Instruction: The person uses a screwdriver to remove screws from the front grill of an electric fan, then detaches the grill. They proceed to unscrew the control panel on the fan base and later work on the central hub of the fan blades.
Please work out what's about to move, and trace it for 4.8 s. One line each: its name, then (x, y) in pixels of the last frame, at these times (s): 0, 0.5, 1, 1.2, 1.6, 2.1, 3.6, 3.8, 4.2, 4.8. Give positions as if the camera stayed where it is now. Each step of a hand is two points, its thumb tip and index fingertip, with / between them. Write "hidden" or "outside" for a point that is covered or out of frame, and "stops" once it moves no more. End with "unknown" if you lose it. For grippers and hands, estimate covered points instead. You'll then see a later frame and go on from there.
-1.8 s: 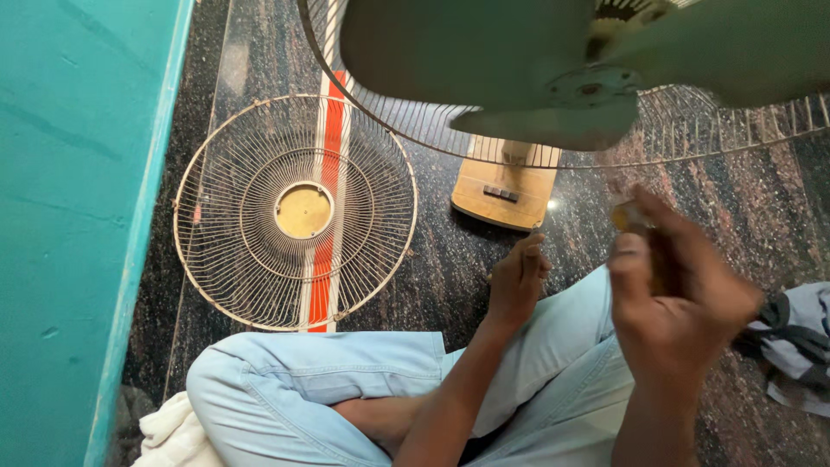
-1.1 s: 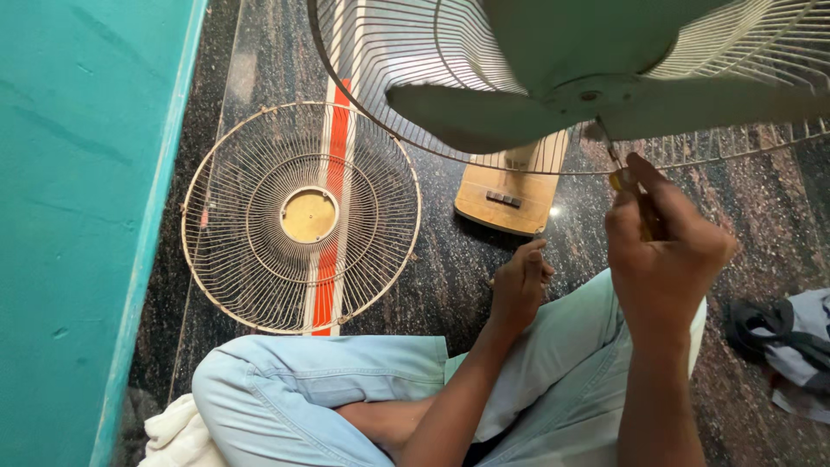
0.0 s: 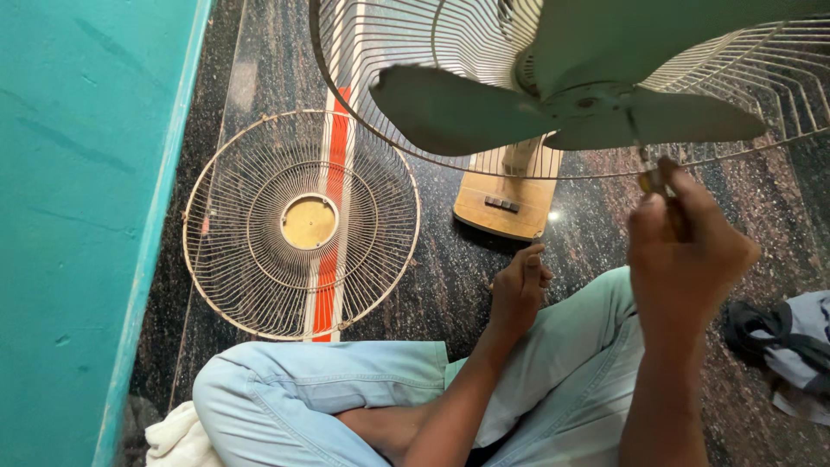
yellow-handled screwdriver: (652, 180) (691, 176) (718, 144) (704, 157) (709, 140) (744, 103) (683, 90) (678, 89) (674, 87) (722, 82)
green three-blade fan rotor: (586, 101) (585, 101) (585, 102) (586, 104) (591, 98) (596, 95) (603, 66) (619, 65) stops
right hand: (665, 200)/(672, 169) (695, 201)/(716, 172) (726, 166)/(742, 131) (710, 169)/(730, 135) (711, 160)/(735, 119) (737, 163)/(772, 81) (672, 103)/(701, 48) (671, 108)/(698, 55) (673, 111)/(699, 58) (714, 96)/(741, 42)

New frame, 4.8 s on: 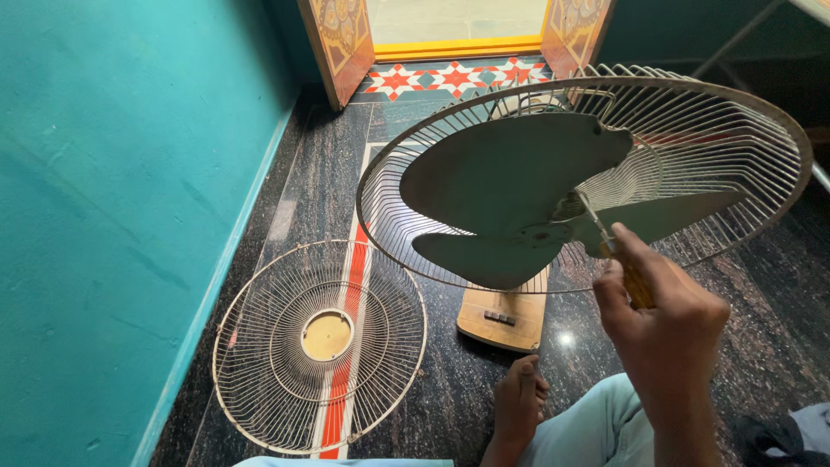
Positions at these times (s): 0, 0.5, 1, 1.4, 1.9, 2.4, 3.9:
yellow-handled screwdriver: (615, 248) (585, 239) (562, 248) (558, 245) (564, 301) stops
right hand: (611, 258)/(621, 222) (575, 252)/(578, 220) (560, 275)/(565, 240) (551, 266)/(559, 230) (569, 324)/(572, 283) (568, 318)/(574, 283) (564, 319)/(577, 291)

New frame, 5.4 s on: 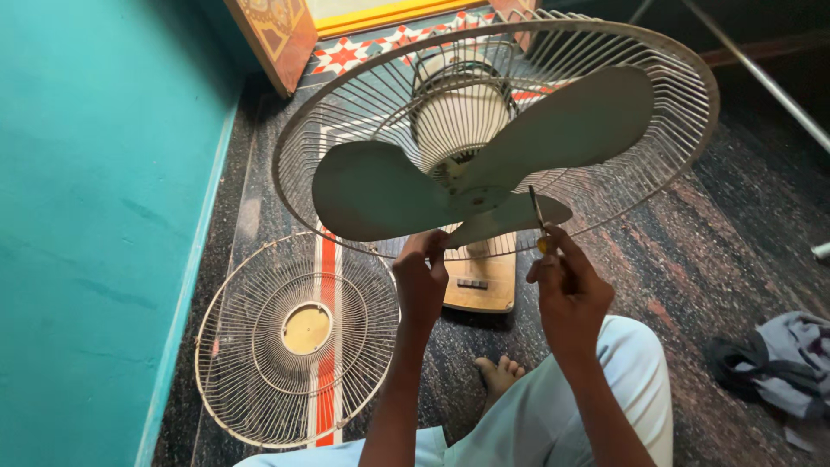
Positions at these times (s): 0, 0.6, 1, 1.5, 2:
yellow-handled screwdriver: (546, 241) (565, 239) (592, 229) (586, 233) (537, 215)
left hand: (439, 248)/(442, 234) (446, 240)/(446, 231) (449, 239)/(448, 233) (440, 245)/(441, 234) (402, 246)/(409, 234)
right hand: (549, 260)/(553, 230) (566, 255)/(567, 225) (597, 244)/(592, 216) (590, 243)/(586, 216) (552, 247)/(549, 206)

